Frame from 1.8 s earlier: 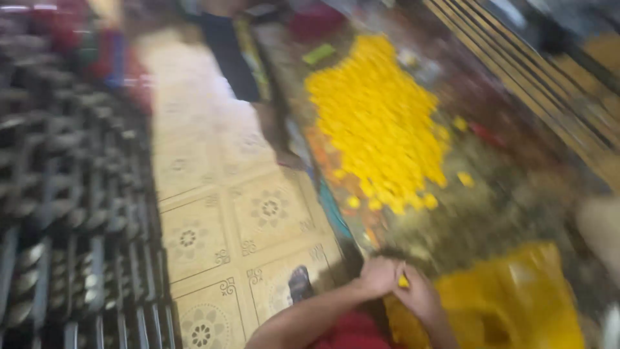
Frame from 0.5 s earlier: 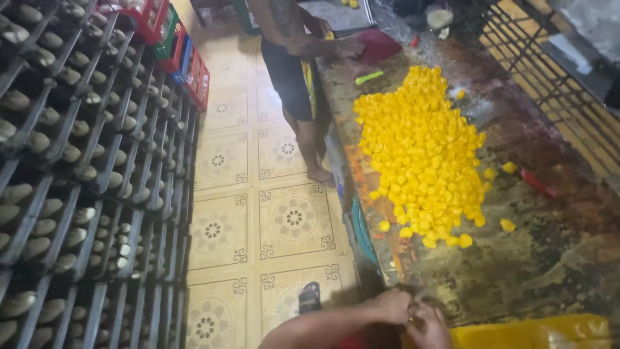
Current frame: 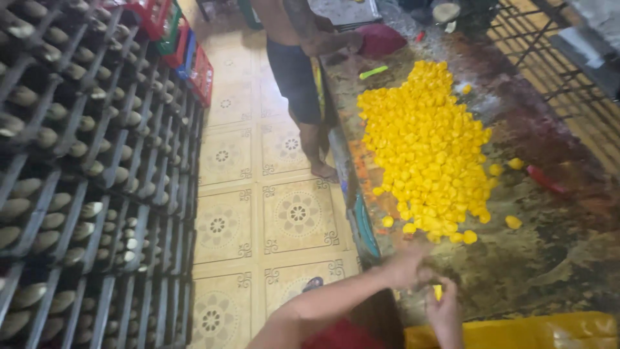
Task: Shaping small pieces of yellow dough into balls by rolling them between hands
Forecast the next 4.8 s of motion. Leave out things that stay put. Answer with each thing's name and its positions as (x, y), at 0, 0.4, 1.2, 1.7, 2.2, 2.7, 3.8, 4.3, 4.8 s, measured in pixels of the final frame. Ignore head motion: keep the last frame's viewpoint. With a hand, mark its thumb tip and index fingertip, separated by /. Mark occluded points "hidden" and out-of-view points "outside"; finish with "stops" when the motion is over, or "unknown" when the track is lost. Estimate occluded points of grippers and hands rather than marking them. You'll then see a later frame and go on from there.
small piece of yellow dough: (438, 292) (425, 308) (422, 301) (431, 313) (426, 305) (422, 298) (421, 310) (453, 295) (431, 307)
left hand: (428, 280)/(430, 254) (423, 306)/(420, 298) (428, 269)/(426, 268) (432, 301)/(423, 305) (424, 307)/(428, 304) (427, 250)/(421, 253) (424, 301)/(416, 305) (441, 283)/(442, 258) (435, 279)/(425, 290)
right hand: (423, 296)/(428, 284) (420, 309)/(424, 310) (419, 306)/(419, 298) (419, 313)/(425, 305) (418, 307)/(428, 285) (420, 302)/(422, 293) (416, 314)/(428, 296) (440, 295)/(448, 286) (426, 311)/(428, 302)

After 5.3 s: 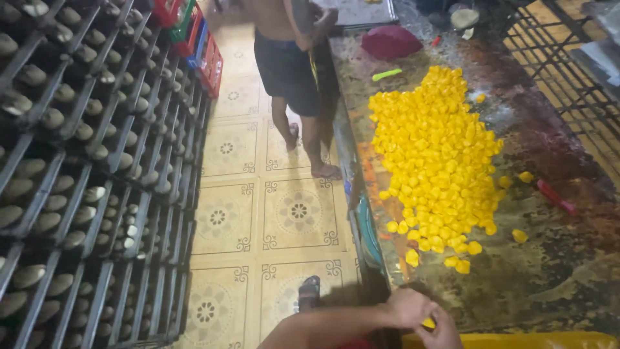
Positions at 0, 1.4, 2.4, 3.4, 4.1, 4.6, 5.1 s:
small piece of yellow dough: (428, 323) (421, 315) (423, 315) (419, 306) (418, 317) (421, 318) (423, 294)
left hand: (430, 312)/(423, 312) (425, 305)/(416, 307) (430, 304)/(420, 307) (427, 277)/(419, 284) (429, 294)/(416, 299) (424, 311)/(413, 318) (447, 257)/(437, 251)
right hand: (418, 324)/(430, 308) (416, 315)/(424, 296) (415, 316)/(428, 297) (412, 311)/(415, 308) (417, 303)/(414, 312) (407, 320)/(415, 304) (421, 299)/(425, 289)

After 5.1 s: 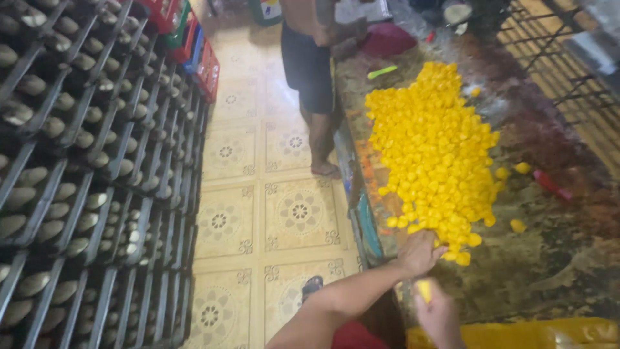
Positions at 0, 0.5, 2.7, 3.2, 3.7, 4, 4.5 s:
small piece of yellow dough: (424, 290) (422, 309) hidden hidden hidden hidden hidden
left hand: (446, 251)/(436, 246) (429, 288)/(419, 300) (427, 309)/(417, 304) (442, 344)/(433, 340) (582, 345)/(584, 323) outside/(614, 337) outside/(619, 334)
right hand: (423, 295)/(426, 285) (414, 306)/(420, 300) unknown

